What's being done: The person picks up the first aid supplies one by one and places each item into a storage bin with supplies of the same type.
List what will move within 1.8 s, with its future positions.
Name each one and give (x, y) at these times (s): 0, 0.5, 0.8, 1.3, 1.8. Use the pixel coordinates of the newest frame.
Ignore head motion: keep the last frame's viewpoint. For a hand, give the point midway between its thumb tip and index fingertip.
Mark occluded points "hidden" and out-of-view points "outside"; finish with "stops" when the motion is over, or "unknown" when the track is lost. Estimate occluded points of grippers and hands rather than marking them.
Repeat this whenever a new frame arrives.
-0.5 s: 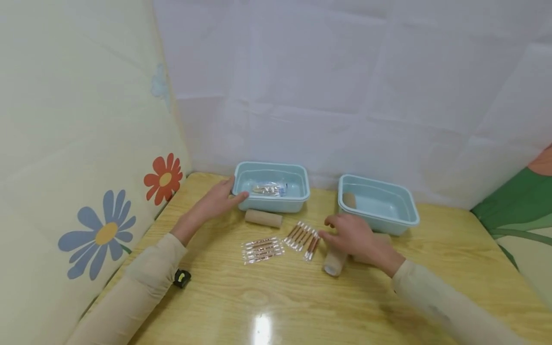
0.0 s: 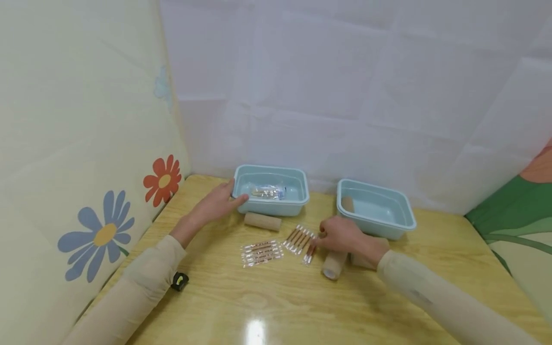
narrow packet of brown swabs: (311, 250) (313, 252) (315, 253) (318, 245) (320, 236)
right hand: (300, 240) (299, 242) (298, 240) (298, 231) (298, 222)

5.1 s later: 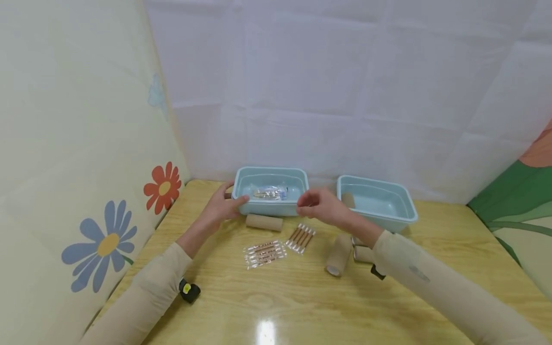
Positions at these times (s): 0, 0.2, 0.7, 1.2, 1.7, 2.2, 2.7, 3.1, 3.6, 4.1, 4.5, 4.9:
medium packet of brown swabs: (300, 239) (300, 239) (300, 239) (300, 239) (300, 241) (307, 241) (310, 243) (311, 244) (311, 243) (311, 239) (310, 233) (309, 220)
right hand: (279, 208) (284, 214) (292, 223) (296, 232) (292, 236) (295, 232) (295, 236) (294, 237) (293, 237) (292, 231) (291, 224) (288, 211)

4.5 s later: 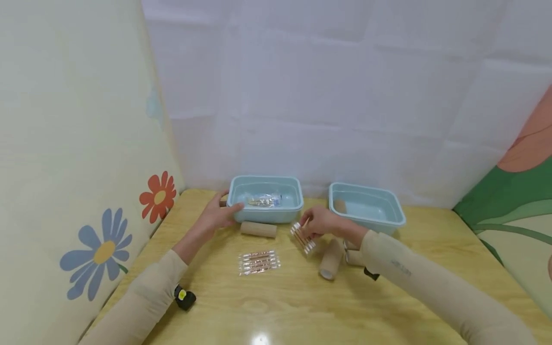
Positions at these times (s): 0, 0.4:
medium packet of brown swabs: (303, 238) (301, 224)
right hand: (284, 229) (281, 216)

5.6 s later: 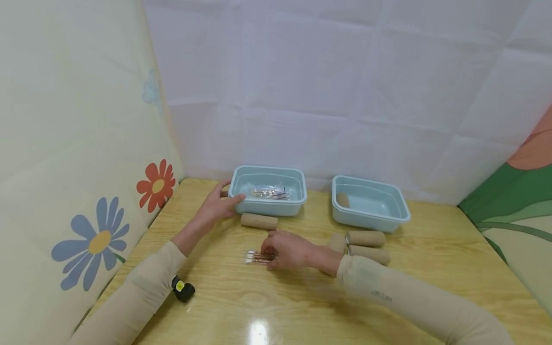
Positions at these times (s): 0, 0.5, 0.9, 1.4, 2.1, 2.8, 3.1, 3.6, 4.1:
wide packet of brown swabs: (261, 258) (263, 256) (264, 251) (264, 243) (274, 224) (281, 197) (279, 193) (279, 185) (273, 193)
right hand: (249, 259) (250, 257) (254, 253) (253, 244) (262, 227) (270, 201) (269, 195) (266, 190) (265, 187)

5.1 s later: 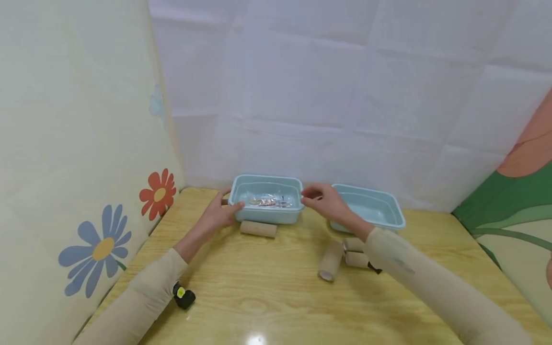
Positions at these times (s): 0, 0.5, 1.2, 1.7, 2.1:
right hand: (283, 197) (306, 200) (360, 200) (368, 212) (369, 211)

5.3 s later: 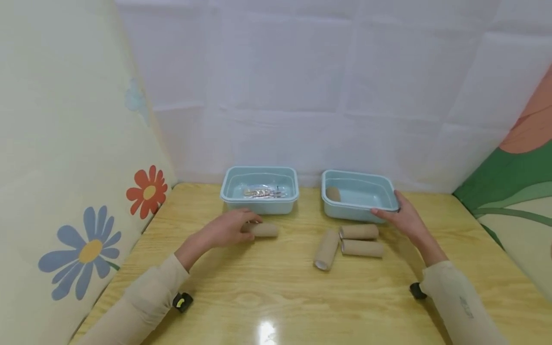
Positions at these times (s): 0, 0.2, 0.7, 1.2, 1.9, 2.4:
tan bandage roll: (261, 230) (263, 230) (278, 226) (296, 223) (319, 200) (331, 188)
left hand: (241, 229) (244, 227) (259, 225) (276, 218) (296, 200) (309, 188)

